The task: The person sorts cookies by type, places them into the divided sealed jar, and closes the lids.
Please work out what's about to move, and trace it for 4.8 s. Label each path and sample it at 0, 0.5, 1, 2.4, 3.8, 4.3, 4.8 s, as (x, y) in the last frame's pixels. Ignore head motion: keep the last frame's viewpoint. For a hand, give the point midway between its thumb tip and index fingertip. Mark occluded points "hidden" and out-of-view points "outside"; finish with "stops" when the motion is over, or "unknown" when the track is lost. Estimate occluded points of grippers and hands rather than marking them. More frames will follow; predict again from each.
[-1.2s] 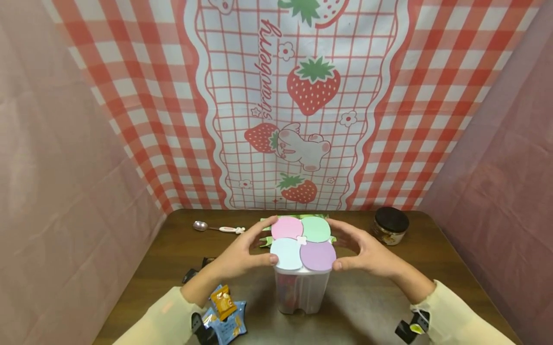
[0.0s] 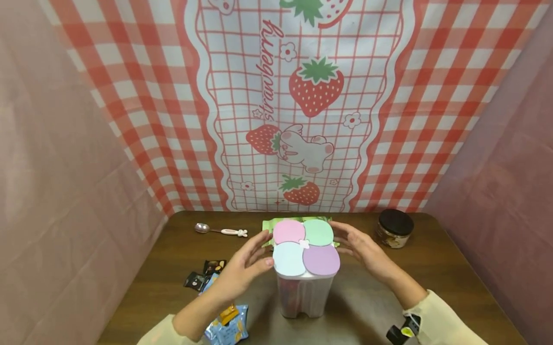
clear divided jar with four pastel lids: (305, 272) (305, 272) (304, 272) (303, 260) (300, 265) stops
purple flip lid: (321, 261) (321, 261) (320, 260) (294, 247) (285, 249) stops
left hand: (272, 245) (268, 282) (273, 292) (265, 236) (270, 251) (276, 252) (279, 253)
right hand: (337, 228) (338, 233) (335, 240) (343, 264) (332, 236) (325, 233) (324, 234)

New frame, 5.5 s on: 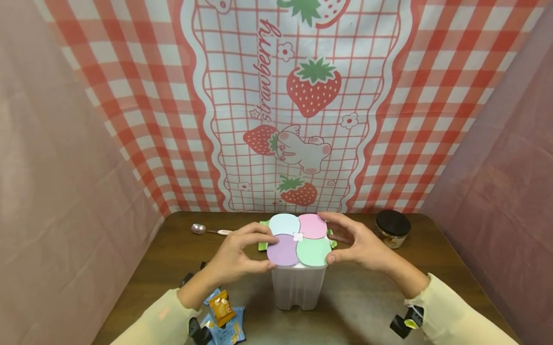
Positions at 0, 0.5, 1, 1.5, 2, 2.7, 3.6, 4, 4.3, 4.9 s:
purple flip lid: (283, 250) (282, 250) (283, 244) (291, 235) stops
left hand: (277, 253) (276, 254) (274, 241) (280, 225) (282, 223) (283, 223) (275, 225) (237, 241) (215, 253) (210, 263)
right hand: (322, 235) (321, 235) (321, 235) (321, 236) (322, 235) (309, 238) (302, 243) stops

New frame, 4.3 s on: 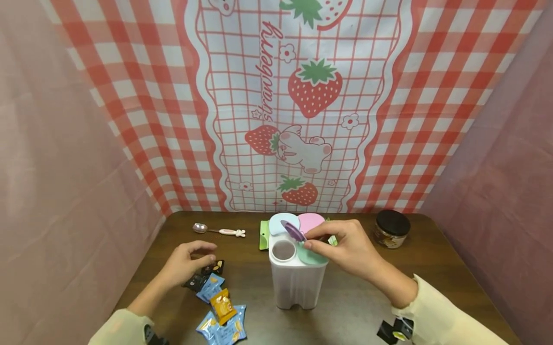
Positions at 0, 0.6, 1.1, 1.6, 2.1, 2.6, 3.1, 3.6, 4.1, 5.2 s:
black cookie packet with gold print: (213, 266) (213, 266) (217, 267) (216, 267) (216, 266) (211, 257) (234, 241) (274, 233) (290, 241) (293, 250)
left hand: (216, 251) (212, 262) (209, 264) (209, 265) (209, 266) (202, 254) (215, 236) (242, 225) (266, 232) (283, 247)

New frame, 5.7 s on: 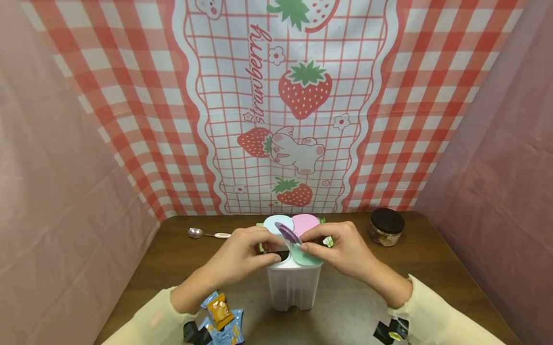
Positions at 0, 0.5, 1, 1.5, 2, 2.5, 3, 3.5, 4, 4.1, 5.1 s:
black cookie packet with white print: (191, 288) (191, 288) (191, 288) (191, 288) (191, 288) (189, 286) (190, 287) (189, 288) (191, 274) (193, 270) (252, 243)
left hand: (282, 254) (270, 252) (223, 256) (196, 272) (190, 282) (191, 283) (191, 283) (187, 282) (187, 269) (189, 265) (248, 236)

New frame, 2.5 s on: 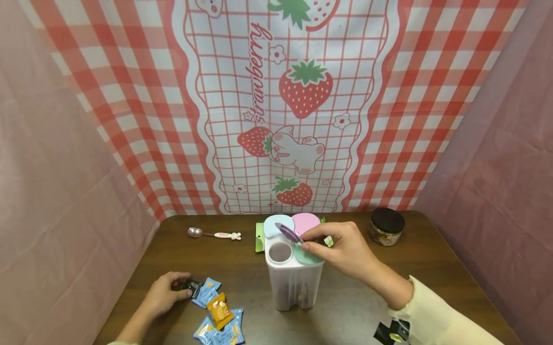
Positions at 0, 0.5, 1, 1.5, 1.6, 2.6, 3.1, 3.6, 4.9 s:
black cookie packet with white print: (189, 286) (190, 287) (189, 288) (190, 273) (193, 270) (253, 242) (271, 245) (278, 251) hidden
left hand: (191, 283) (191, 283) (186, 282) (186, 268) (188, 264) (248, 236) (267, 238) (277, 244) (246, 248)

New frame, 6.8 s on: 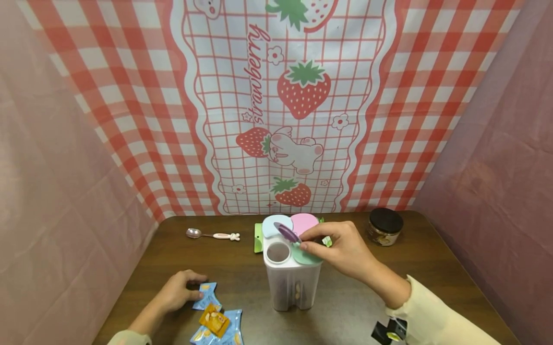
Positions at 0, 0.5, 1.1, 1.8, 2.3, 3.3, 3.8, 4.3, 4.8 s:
light blue cookie packet: (206, 291) (206, 293) (206, 295) (206, 296) (205, 294) (215, 261) (237, 242) (266, 243) (276, 248)
left hand: (207, 287) (202, 288) (201, 289) (202, 290) (200, 289) (208, 254) (228, 236) (255, 234) (271, 241)

